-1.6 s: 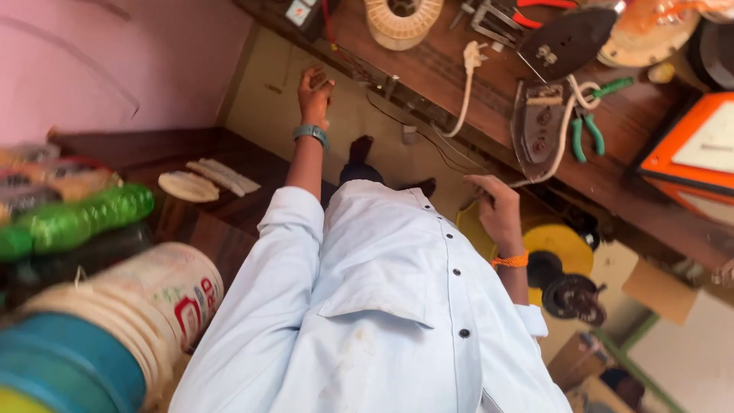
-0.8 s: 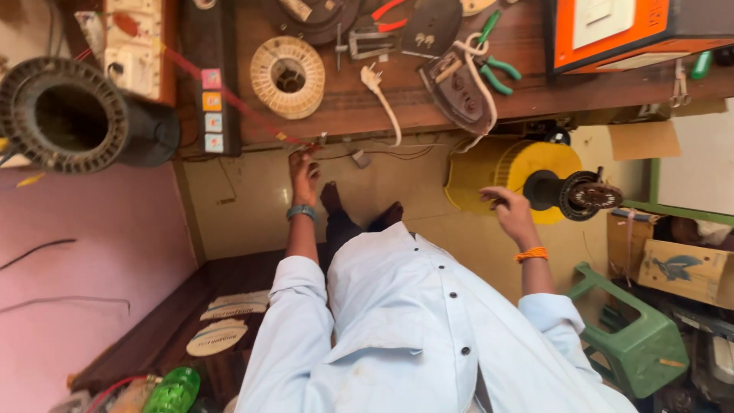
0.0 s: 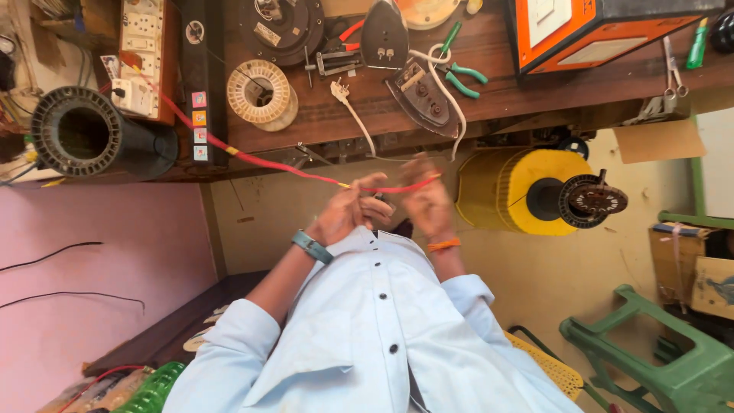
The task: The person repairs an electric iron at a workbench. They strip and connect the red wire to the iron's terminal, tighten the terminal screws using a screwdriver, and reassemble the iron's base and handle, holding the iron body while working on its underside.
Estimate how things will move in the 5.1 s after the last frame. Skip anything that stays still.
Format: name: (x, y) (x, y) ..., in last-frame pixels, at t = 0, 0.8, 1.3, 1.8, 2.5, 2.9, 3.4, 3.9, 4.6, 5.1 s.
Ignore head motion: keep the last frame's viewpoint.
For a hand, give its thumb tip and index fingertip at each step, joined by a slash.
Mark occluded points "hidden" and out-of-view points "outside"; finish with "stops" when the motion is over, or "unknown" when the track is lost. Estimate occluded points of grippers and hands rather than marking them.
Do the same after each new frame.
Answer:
red test lead wire: (342, 185) (347, 224) (530, 220) (524, 237) (430, 90) (405, 122) (398, 147) (392, 157) stops
left hand: (355, 180)/(384, 179) (212, 204)/(228, 197) (288, 195)/(276, 191) (148, 19)/outside (381, 95)/(394, 79) (376, 101)/(384, 99) (342, 114)/(342, 116) (349, 112)/(348, 113) stops
right hand: (420, 194)/(419, 165) (625, 265)/(615, 254) (643, 200)/(613, 209) (610, 192)/(601, 195) (436, 131)/(433, 126) (435, 119)/(427, 118) (472, 79)/(465, 71) (427, 96)/(427, 95) (433, 100)/(435, 98) (431, 101)/(432, 99)

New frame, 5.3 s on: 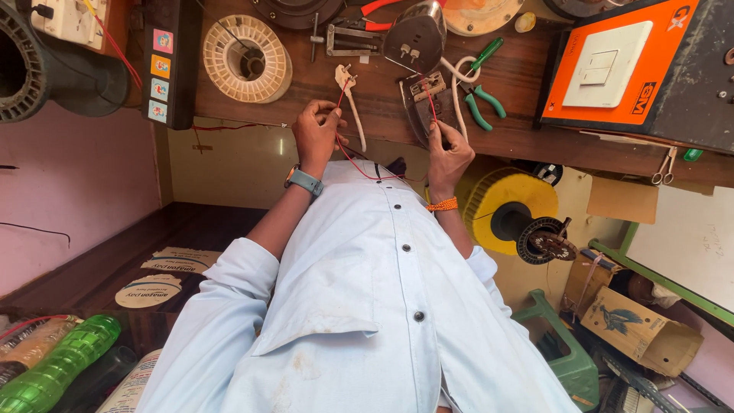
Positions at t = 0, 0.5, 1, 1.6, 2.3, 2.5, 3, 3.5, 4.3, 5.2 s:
right hand: (433, 124)/(435, 121) (430, 126)/(432, 121) (428, 128)/(430, 124) (421, 124)/(424, 119) (421, 122)/(424, 117) (419, 124)/(422, 118) (430, 127)/(432, 122) (429, 125)/(431, 121) (429, 128)/(430, 123) (443, 138)/(440, 131)

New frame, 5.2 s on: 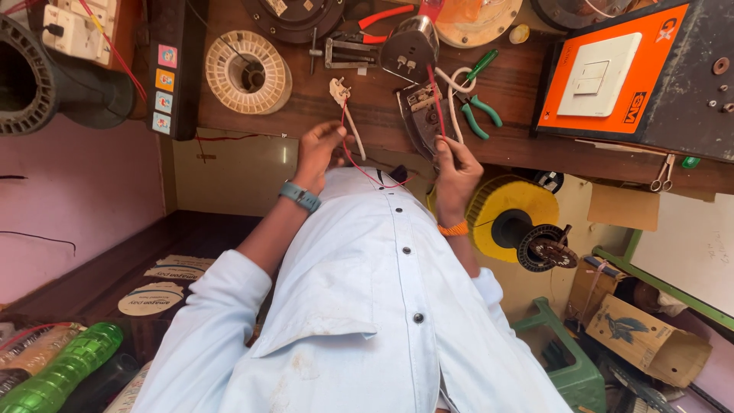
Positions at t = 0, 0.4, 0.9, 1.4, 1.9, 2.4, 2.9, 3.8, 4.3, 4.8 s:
red test lead wire: (383, 185) (391, 163) (366, 159) (364, 164) (366, 143) (351, 177) (359, 172) (362, 170) stops
left hand: (344, 129)/(344, 127) (382, 161)/(393, 158) (340, 140)/(345, 133) (342, 146)/(349, 141) (358, 129)/(368, 126) (326, 125)/(325, 121) (342, 121)/(343, 123) stops
right hand: (441, 144)/(438, 137) (408, 156)/(402, 143) (408, 104)/(459, 56) (406, 73)/(451, 39) (371, 136)/(365, 142) (373, 150)/(372, 150) (364, 145)/(365, 144) (369, 144)/(368, 144) (391, 138)/(392, 137) (398, 132)/(398, 131)

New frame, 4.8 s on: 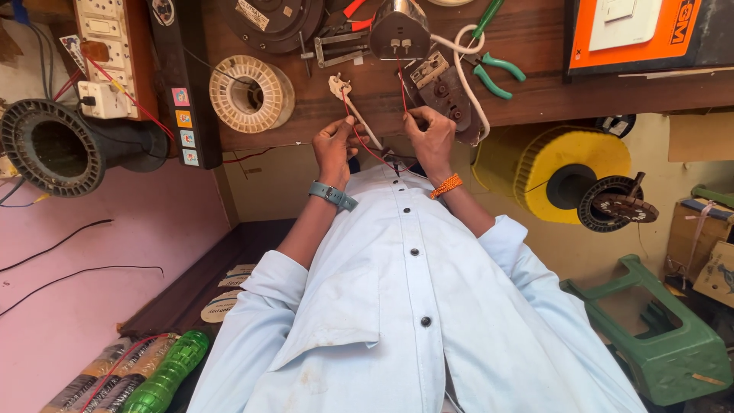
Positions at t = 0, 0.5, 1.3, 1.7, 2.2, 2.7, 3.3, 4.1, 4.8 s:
red test lead wire: (376, 156) (377, 155) (379, 157) (381, 160) (381, 159) (382, 159) (387, 163) (387, 154) (392, 157)

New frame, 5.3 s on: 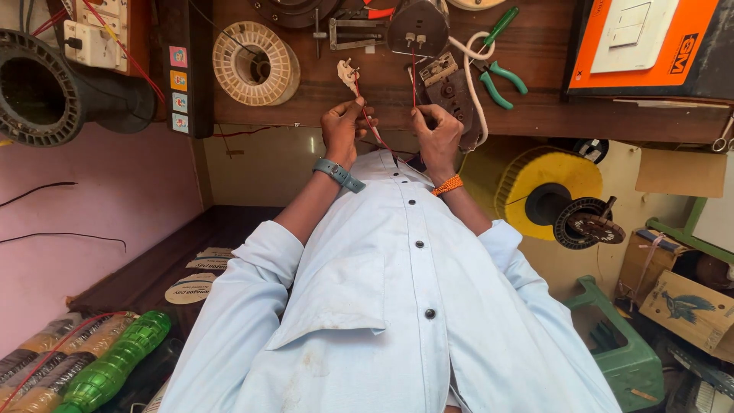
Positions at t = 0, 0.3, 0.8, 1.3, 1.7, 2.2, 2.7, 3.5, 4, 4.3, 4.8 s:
red test lead wire: (390, 151) (389, 151) (391, 153) (389, 157) (387, 157) (383, 132) (351, 129) (357, 131) (374, 118) (378, 158) (384, 156)
iron cover with red handle: (417, 28) (417, 28) (417, 28) (417, 28) (417, 28) (417, 28) (417, 10) (412, 26) stops
left hand: (362, 93)/(365, 100) (363, 94)/(365, 100) (362, 95)/(365, 101) (357, 103)/(360, 109) (355, 102)/(359, 106) (373, 105)/(381, 101) (323, 92)/(329, 92) (330, 96)/(337, 96) (352, 95)/(359, 95) (343, 101)/(346, 102) (351, 103)/(354, 107)
right hand: (415, 110)/(417, 109) (411, 110)/(411, 111) (420, 109)/(420, 111) (420, 108)/(419, 110) (419, 109)/(417, 112) (395, 121)/(392, 118) (406, 48)/outside (434, 72)/(442, 53) (389, 104)/(381, 106) (425, 105)/(426, 103) (430, 96)/(429, 96)

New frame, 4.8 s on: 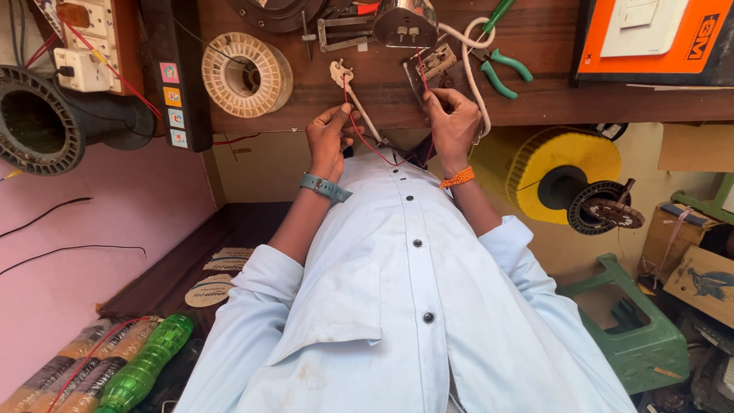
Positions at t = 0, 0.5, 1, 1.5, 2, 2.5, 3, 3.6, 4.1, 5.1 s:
red test lead wire: (384, 157) (384, 158) (386, 159) (388, 158) (391, 157) (391, 148) (381, 143) (468, 149) (454, 199) (413, 128)
left hand: (347, 105)/(351, 107) (347, 106)/(351, 108) (348, 103)/(353, 106) (351, 100)/(355, 104) (357, 103)/(363, 108) (357, 92)/(361, 97) (363, 96)/(367, 98) (255, 35)/(245, 36) unknown
right hand: (428, 93)/(428, 92) (426, 90)/(428, 89) (427, 88)/(428, 87) (430, 88)/(430, 87) (419, 91)/(419, 89) (419, 86)/(420, 82) (421, 91)/(419, 90) (547, 125)/(536, 128) (530, 203)/(534, 201) (479, 98)/(478, 96)

